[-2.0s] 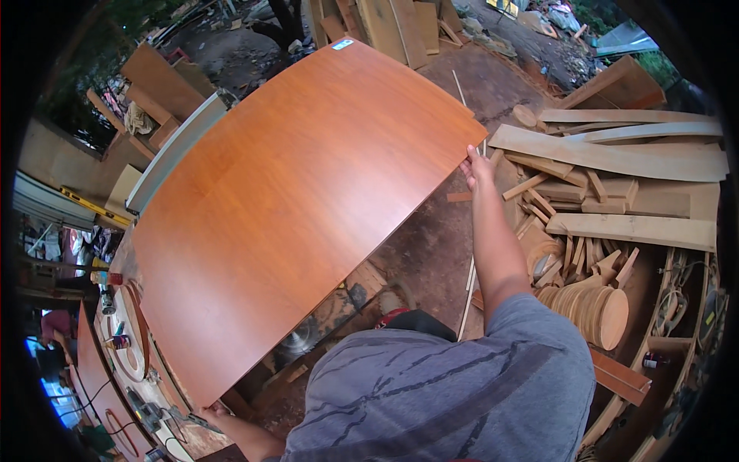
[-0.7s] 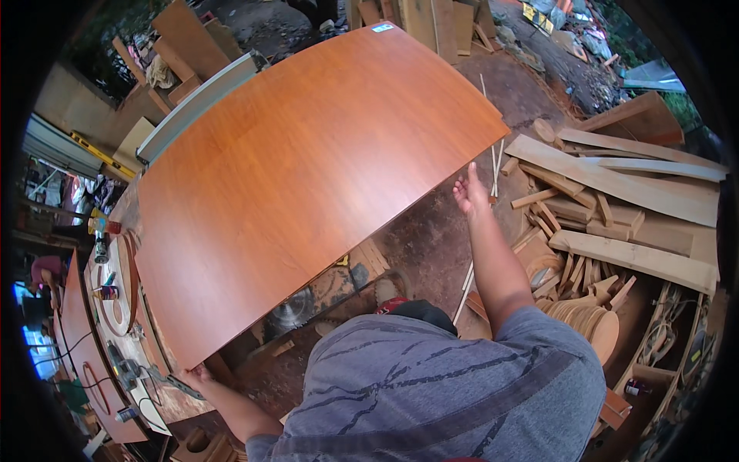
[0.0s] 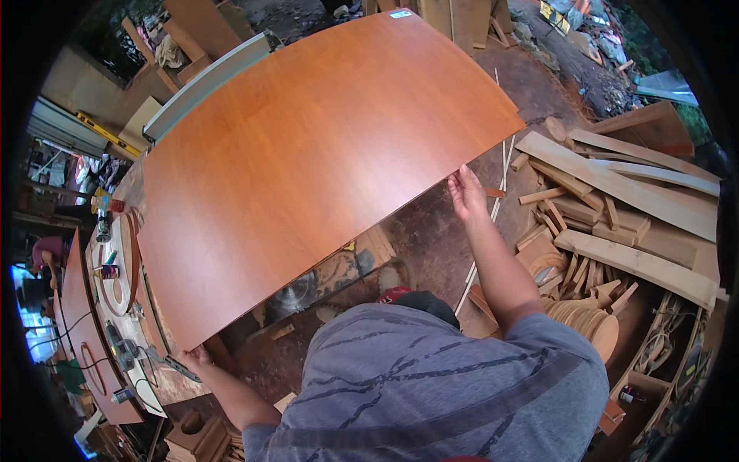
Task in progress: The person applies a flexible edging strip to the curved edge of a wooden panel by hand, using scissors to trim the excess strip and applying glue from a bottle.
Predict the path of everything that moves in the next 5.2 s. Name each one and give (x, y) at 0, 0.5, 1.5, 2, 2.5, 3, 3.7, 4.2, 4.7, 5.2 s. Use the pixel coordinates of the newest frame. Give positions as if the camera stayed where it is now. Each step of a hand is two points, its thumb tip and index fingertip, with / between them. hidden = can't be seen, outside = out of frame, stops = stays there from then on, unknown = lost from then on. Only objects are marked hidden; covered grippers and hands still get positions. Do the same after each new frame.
large orange-brown wooden panel: (312, 156) (308, 158) (282, 179) (261, 198) (252, 202) (268, 191) (309, 170) (295, 190) (273, 199) (271, 191)
left hand: (180, 343)/(181, 336) (180, 345)/(181, 337) (185, 349)/(189, 342) (188, 349)/(193, 342) (190, 347)/(195, 339) (187, 344)/(192, 336) (178, 344)/(180, 337) (170, 348)/(171, 352) (194, 282)/(180, 268) (346, 258)/(343, 227)
right hand: (465, 162)/(461, 163) (460, 161)/(475, 164) (441, 172)/(445, 175) (428, 181)/(428, 183) (423, 183)/(426, 183) (453, 162)/(464, 166) (480, 179)/(468, 179) (364, 264)/(356, 266) (376, 241)/(371, 245) (381, 240)/(371, 234)

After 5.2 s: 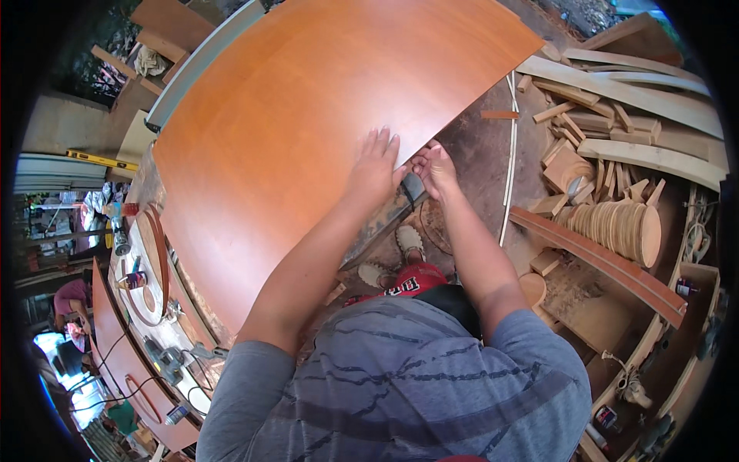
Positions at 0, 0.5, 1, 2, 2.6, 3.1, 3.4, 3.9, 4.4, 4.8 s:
large orange-brown wooden panel: (309, 115) (330, 98) (343, 91) (346, 92) (299, 119) (278, 149) (278, 155) (276, 168) (261, 186) (250, 199)
left hand: (404, 164)/(395, 132) (395, 172)/(406, 149) (392, 175)/(403, 152) (391, 172)/(403, 149) (361, 185)/(369, 159) unknown
right hand: (434, 142)/(421, 142) (423, 142)/(417, 136) (431, 132)/(418, 128) (434, 135)/(415, 126) (423, 146)/(409, 139) (388, 191)/(375, 168) (377, 208)/(362, 185) (328, 240)/(326, 228) (330, 244)/(328, 221) (316, 260)/(315, 233)

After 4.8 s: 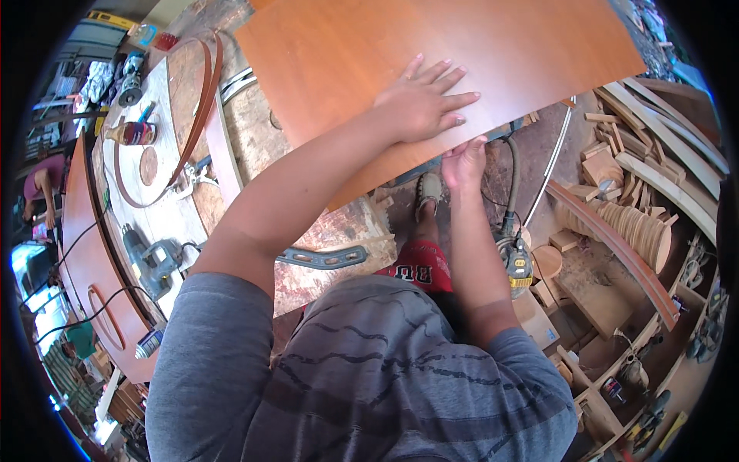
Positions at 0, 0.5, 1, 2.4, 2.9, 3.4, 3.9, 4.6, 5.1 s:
large orange-brown wooden panel: (421, 40) (431, 51) (429, 27) (421, 2) (433, 34) (431, 36) (437, 11) (417, 2) outside
left hand: (462, 116)/(476, 90) (457, 107)/(466, 87) (338, 164)/(335, 162) (377, 182)/(375, 176) (350, 173)/(354, 171) (347, 176)/(352, 174) (349, 169)/(355, 175) (326, 198)/(313, 195) (144, 236)/(146, 230)
right hand: (486, 136)/(469, 112) (456, 150)/(440, 139) (454, 139)/(450, 140) (416, 156)/(414, 146) (353, 196)/(361, 164) (345, 202)/(351, 166) (414, 146)/(413, 135) (464, 174)/(467, 177) (290, 240)/(277, 237)

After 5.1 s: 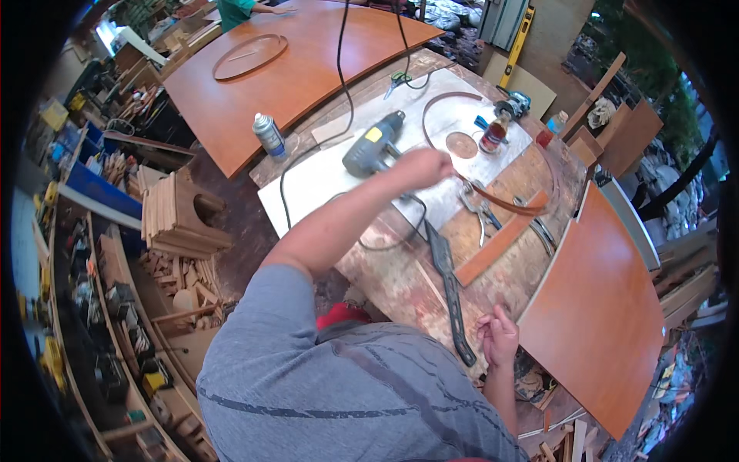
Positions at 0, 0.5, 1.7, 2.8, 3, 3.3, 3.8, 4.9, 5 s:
green and black scissors: (397, 81) (397, 81) (488, 331) (398, 251) (350, 222) (339, 237) (406, 255) (352, 245) (335, 260)
left hand: (451, 170)/(445, 166) (390, 91)/(387, 92) (443, 332)/(435, 341) (355, 293)/(355, 301) (320, 245)/(330, 241) (324, 252)/(329, 238) (355, 237)/(359, 245) (309, 226)/(328, 216) (321, 236)/(339, 234)
right hand: (495, 318)/(492, 308) (484, 314)/(473, 311) (492, 322)/(478, 299) (388, 244)/(372, 250) (350, 226)/(348, 242) (349, 234)/(337, 257) (411, 256)/(398, 266) (348, 243)/(349, 239) (321, 258)/(331, 253)

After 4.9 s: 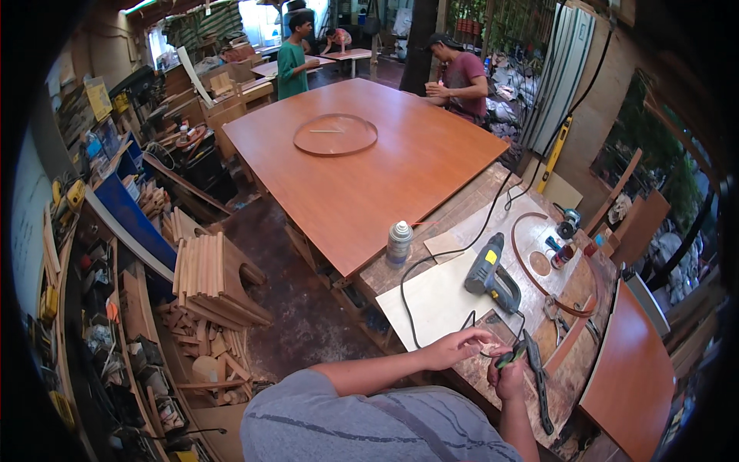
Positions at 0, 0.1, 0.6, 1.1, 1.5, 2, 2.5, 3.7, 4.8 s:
green and black scissors: (508, 358) (502, 371) (481, 398) (496, 393) (491, 395) (561, 434) outside hidden hidden
left hand: (480, 345)/(490, 335) (488, 353)/(495, 349) (486, 381)/(472, 379) (502, 377)/(501, 372) (493, 376)/(484, 370) (555, 430)/(571, 422) (607, 445)/(622, 433) unknown
right hand: (512, 357)/(495, 352) (496, 371)/(483, 365) (476, 414)/(482, 390) (501, 405)/(509, 373) (497, 407)/(497, 369) (559, 441)/(564, 433) outside unknown

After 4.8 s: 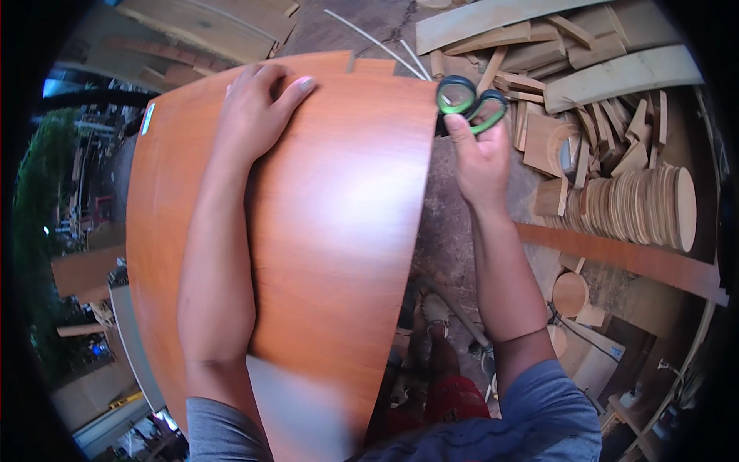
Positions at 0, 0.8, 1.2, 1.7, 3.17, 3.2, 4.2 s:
green and black scissors: (466, 110) (487, 75) (481, 95) (461, 131) (432, 215) (437, 182) (449, 185)
left hand: (308, 77)/(285, 72) (326, 64)/(292, 74) (326, 63)/(294, 76) (314, 64)/(285, 69) (307, 62)/(283, 67) (308, 62)/(284, 68) (301, 146)/(284, 100)
right hand: (450, 104)/(457, 94) (468, 80)/(474, 69) (461, 102)/(468, 94) (445, 140)/(449, 133) (415, 230)/(429, 214) (423, 195)/(432, 180) (433, 183)/(440, 172)

